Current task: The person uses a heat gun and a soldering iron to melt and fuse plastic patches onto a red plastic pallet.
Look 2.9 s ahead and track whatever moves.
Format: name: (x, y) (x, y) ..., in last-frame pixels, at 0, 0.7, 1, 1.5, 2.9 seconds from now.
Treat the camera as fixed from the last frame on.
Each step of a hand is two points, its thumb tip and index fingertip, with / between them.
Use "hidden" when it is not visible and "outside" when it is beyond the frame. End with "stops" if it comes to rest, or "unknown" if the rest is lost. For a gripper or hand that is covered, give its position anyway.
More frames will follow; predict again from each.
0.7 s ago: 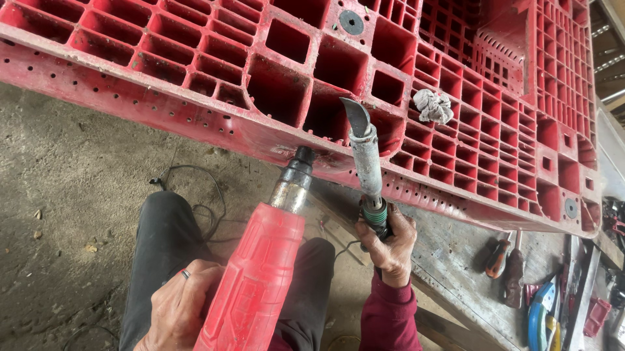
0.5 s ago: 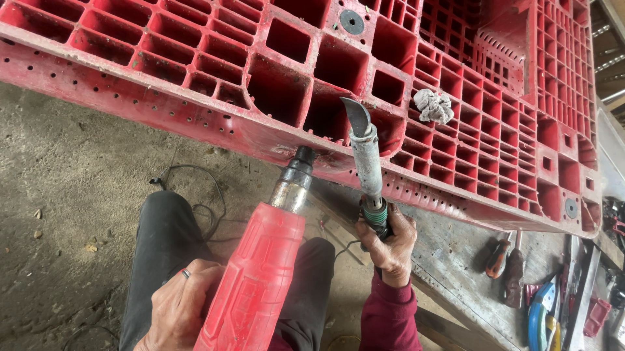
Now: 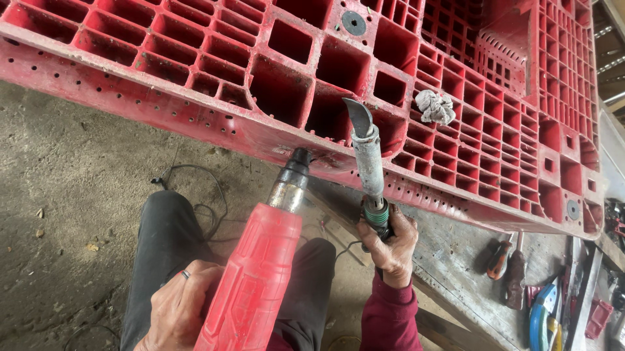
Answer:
red heat gun: (261, 262) (257, 264) (256, 265) (260, 267) (242, 248)
green-handled soldering iron with curved tip: (371, 176) (373, 176) (372, 177) (372, 178) (308, 234)
left hand: (236, 298)/(223, 270) (237, 301)/(219, 272) (237, 306)/(221, 274) (232, 295)/(222, 277) (212, 277)/(205, 253)
right hand: (363, 226)/(369, 205) (363, 224)/(369, 201) (363, 226)/(368, 204) (363, 226)/(368, 205) (302, 291)/(310, 260)

